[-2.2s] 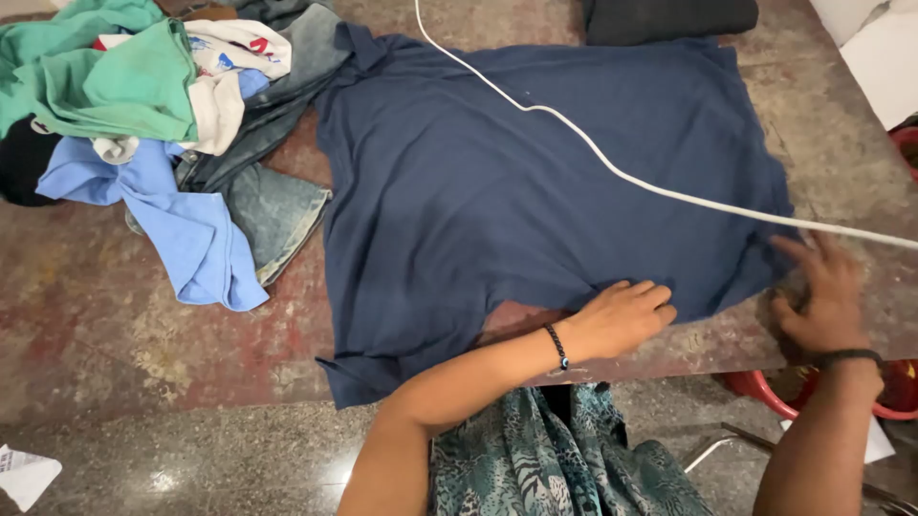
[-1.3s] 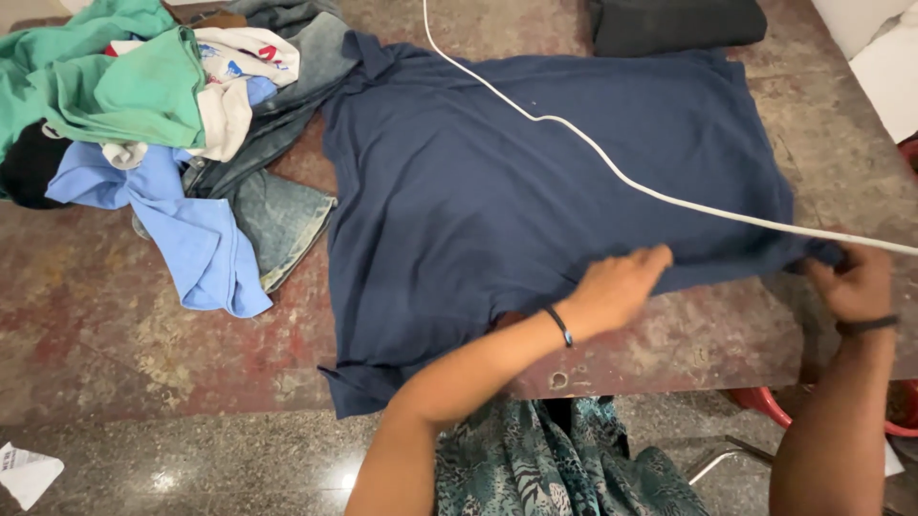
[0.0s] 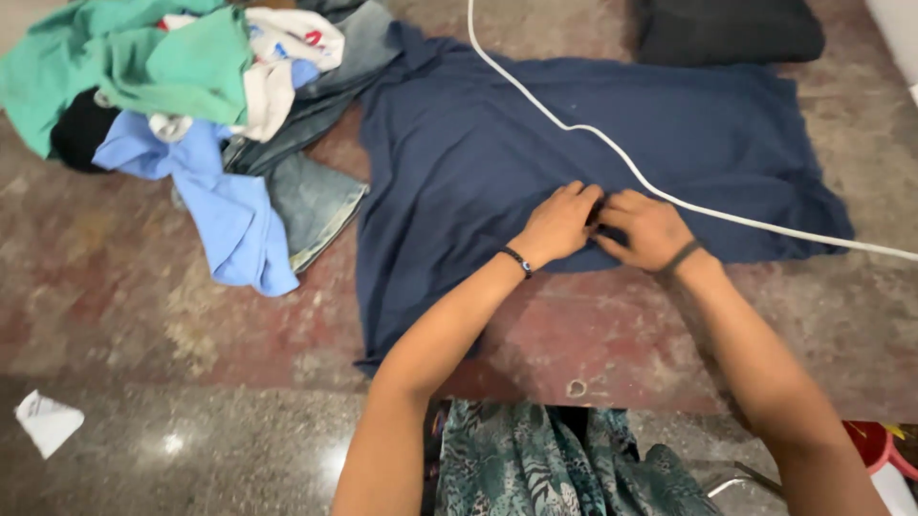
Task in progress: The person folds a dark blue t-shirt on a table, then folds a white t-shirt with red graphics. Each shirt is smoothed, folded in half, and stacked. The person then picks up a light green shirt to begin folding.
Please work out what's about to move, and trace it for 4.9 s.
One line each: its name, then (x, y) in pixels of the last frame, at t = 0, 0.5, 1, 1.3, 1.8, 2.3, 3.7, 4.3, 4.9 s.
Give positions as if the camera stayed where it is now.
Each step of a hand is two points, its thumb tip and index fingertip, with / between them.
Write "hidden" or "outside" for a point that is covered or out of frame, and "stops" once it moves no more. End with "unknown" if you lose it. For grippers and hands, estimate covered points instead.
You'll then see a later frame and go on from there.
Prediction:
dark blue t-shirt: (581, 165) (572, 171) (558, 164) (546, 167) (542, 166) (542, 170) (554, 167) (550, 161) (565, 160)
left hand: (592, 226)/(597, 199) (462, 253)/(470, 242) (340, 242)/(377, 252) (357, 246)/(389, 257) (335, 239)/(384, 254) (332, 243)/(381, 263) (321, 239)/(320, 232) (427, 221)/(428, 205) (515, 209)/(521, 192)
right hand: (604, 240)/(603, 223) (466, 351)/(441, 318) (417, 261)/(418, 245) (402, 358)/(357, 303) (395, 337)/(377, 326) (351, 344)/(354, 334) (419, 130)/(423, 120) (527, 207)/(525, 187) (694, 183)/(689, 167)

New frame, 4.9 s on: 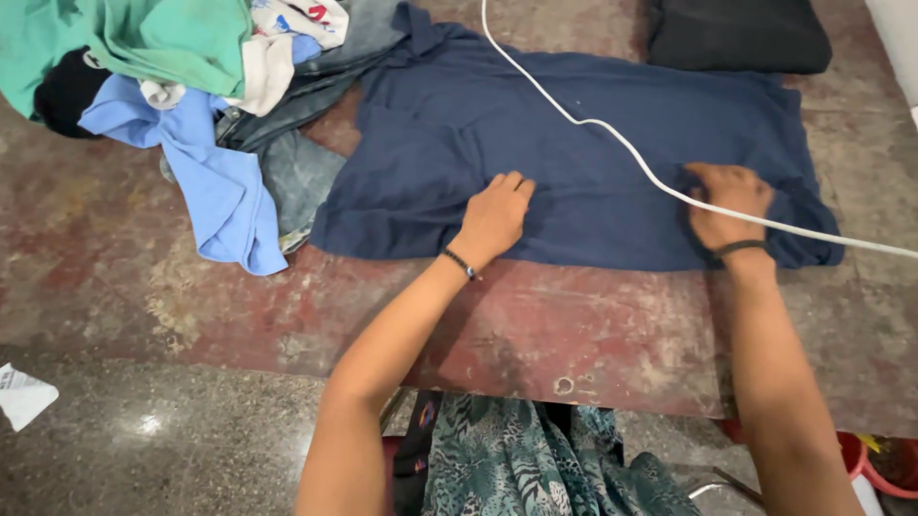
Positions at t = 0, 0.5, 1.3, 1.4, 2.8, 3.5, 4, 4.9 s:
left hand: (522, 206)/(529, 189) (537, 191)/(536, 174) (650, 282)/(656, 235) (638, 285)/(648, 239) (329, 249)/(344, 237) (378, 154)/(357, 145) (393, 134)/(379, 111) (347, 226)/(367, 193)
right hand: (698, 192)/(694, 176) (803, 212)/(816, 201) (686, 220)/(703, 186) (768, 211)/(813, 184) (479, 242)/(473, 240) (466, 134)/(470, 132) (478, 116)/(483, 102) (485, 245)/(454, 209)

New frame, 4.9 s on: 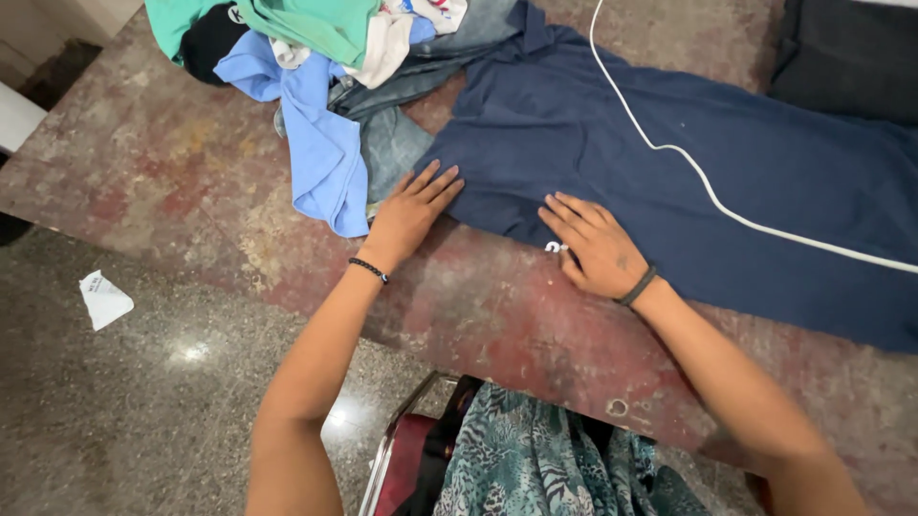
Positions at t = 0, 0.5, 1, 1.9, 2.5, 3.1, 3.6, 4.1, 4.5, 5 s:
dark blue t-shirt: (674, 179) (675, 187) (686, 186) (705, 228) (694, 225) (681, 238) (700, 236) (688, 222) (688, 224) (682, 230)
left hand: (431, 208)/(458, 179) (578, 278)/(592, 224) (649, 308)/(675, 275) (747, 370)/(788, 356) (463, 237)/(455, 207) (435, 246)/(437, 223) (496, 161)/(494, 144) (537, 56)/(514, 67) (544, 95)/(557, 89) (535, 132)/(554, 122)
right hand: (565, 254)/(544, 212) (576, 272)/(571, 221) (790, 314)/(804, 264) outside (500, 281)/(502, 245) (507, 236)/(497, 228) (588, 154)/(592, 145) (589, 76)/(588, 63) (603, 78)/(601, 36) (582, 131)/(569, 99)

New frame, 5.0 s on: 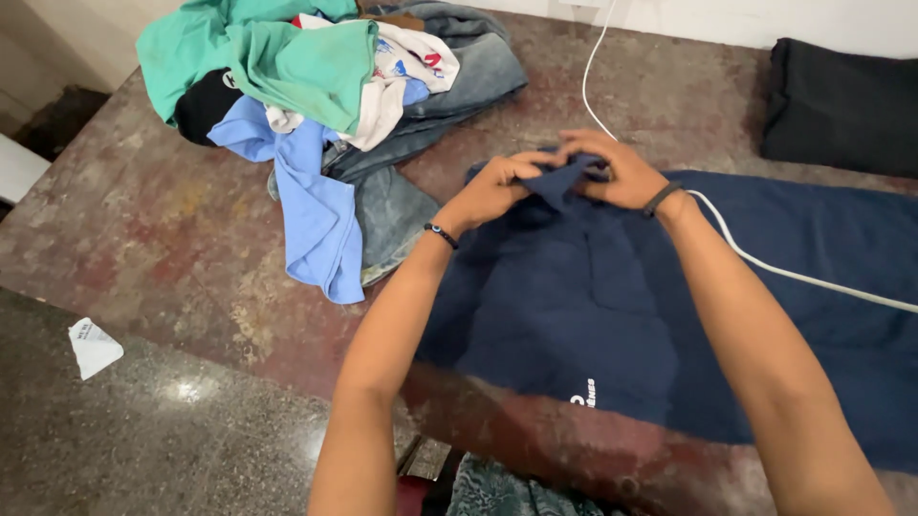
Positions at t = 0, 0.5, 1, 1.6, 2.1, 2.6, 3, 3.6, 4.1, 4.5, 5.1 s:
dark blue t-shirt: (691, 298) (694, 304) (697, 319) (704, 323) (701, 316) (696, 319) (699, 343) (706, 346) (713, 345) (699, 347) (710, 350)
left hand: (535, 194)/(553, 186) (477, 189)/(483, 143) (616, 241)/(612, 232) (759, 246)/(754, 216) (771, 255)/(793, 246) (757, 241)/(762, 231) (821, 283)/(836, 274) (810, 349)/(841, 343) (798, 351)/(877, 349) (760, 346)/(795, 339) (518, 240)/(526, 233)
right hand: (583, 192)/(569, 162) (568, 185)/(546, 164) (643, 264)/(640, 243) (823, 266)/(827, 251) (882, 213)/(896, 210) (903, 219)/outside outside outside outside (857, 295)/(859, 282) (551, 277)/(556, 254)

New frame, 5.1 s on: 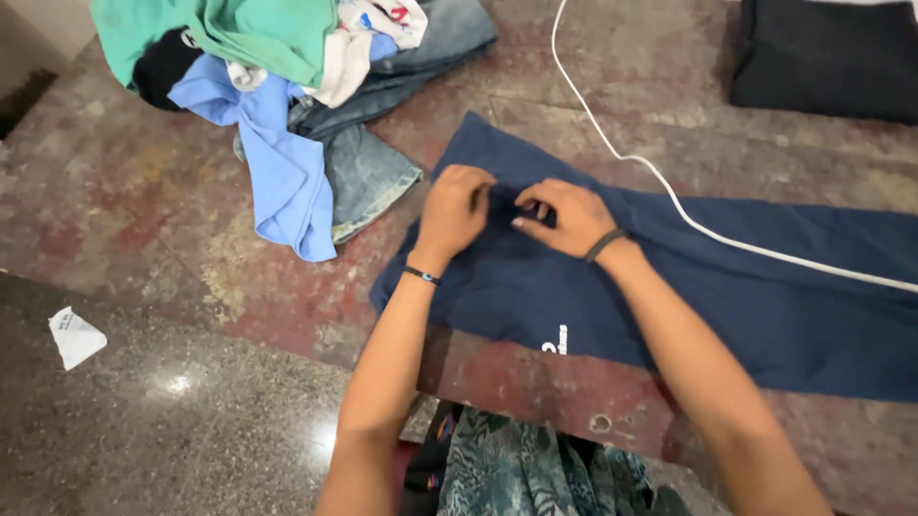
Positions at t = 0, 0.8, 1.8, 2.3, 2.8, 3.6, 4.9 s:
left hand: (484, 192)/(492, 185) (444, 185)/(444, 145) (392, 221)/(401, 213) (451, 166)/(435, 188) (424, 171)/(415, 145) (422, 135)/(420, 127) (753, 253)/(747, 206)
right hand: (518, 225)/(521, 203) (555, 151)/(552, 149) (524, 296)/(519, 288) (523, 301)/(516, 291) (517, 312)/(515, 290) (517, 312)/(515, 291) (913, 282)/outside

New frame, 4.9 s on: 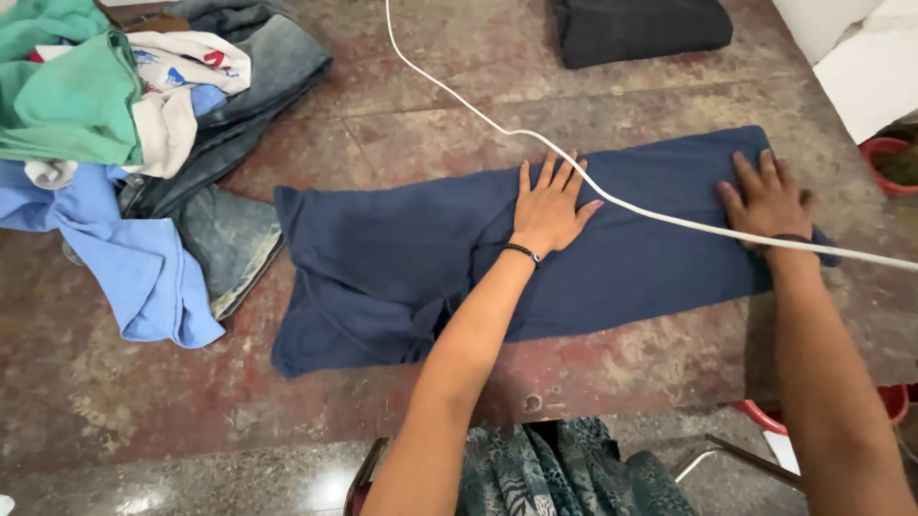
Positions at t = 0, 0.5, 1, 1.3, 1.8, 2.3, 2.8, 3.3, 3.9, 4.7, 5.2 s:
dark blue t-shirt: (545, 247) (544, 248) (512, 274) (503, 271) (503, 271) (507, 269) (516, 266) (517, 264) (541, 247) (551, 244) (503, 257)
left hand: (596, 200)/(579, 158) (567, 260)/(564, 220) (359, 317)/(358, 309) (361, 351)/(346, 320) (324, 317)/(321, 301) (287, 304)/(293, 292) (272, 292)/(270, 287) (414, 267)/(408, 231) (662, 242)/(658, 190) (660, 242)/(684, 220) (630, 179)/(608, 190)
right hand: (729, 180)/(752, 148) (606, 204)/(617, 173) (391, 370)/(369, 330) (386, 324)/(379, 308) (384, 310)/(370, 266) (418, 281)/(401, 252) (413, 262)/(412, 233) (440, 236)/(428, 211) (664, 188)/(660, 161) (760, 182)/(791, 186) (626, 218)/(641, 192)

